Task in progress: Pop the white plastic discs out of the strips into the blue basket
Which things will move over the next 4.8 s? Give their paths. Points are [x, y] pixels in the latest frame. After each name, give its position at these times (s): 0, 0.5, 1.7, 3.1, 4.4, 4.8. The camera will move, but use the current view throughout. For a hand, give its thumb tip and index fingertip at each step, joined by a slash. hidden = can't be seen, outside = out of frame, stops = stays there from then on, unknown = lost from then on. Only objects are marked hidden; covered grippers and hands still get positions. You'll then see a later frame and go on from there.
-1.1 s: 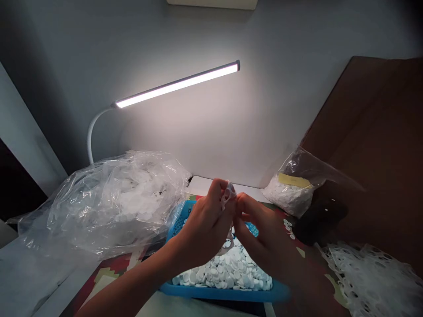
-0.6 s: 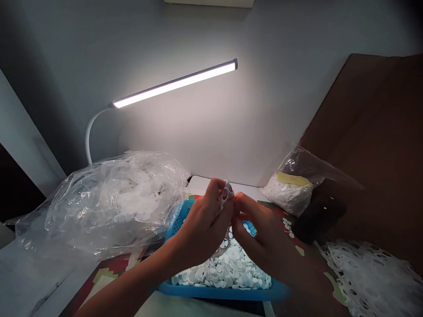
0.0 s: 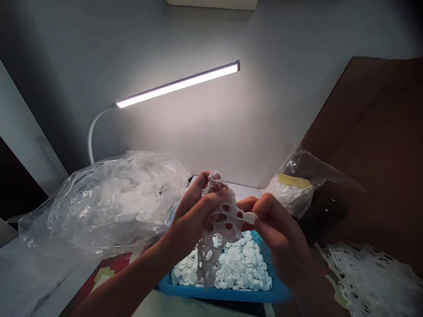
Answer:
white perforated plastic strip: [218, 225] [207, 222] [199, 226] [192, 228] stops
left hand: [225, 189]/[220, 191] [218, 181]/[218, 183] [215, 182]/[216, 189] [214, 180]/[210, 196] [210, 180]/[215, 186] unknown
right hand: [249, 216]/[261, 229] [245, 224]/[252, 235] [231, 218]/[215, 201] [234, 229]/[220, 222] [249, 240]/[219, 225] [244, 247]/[207, 229]

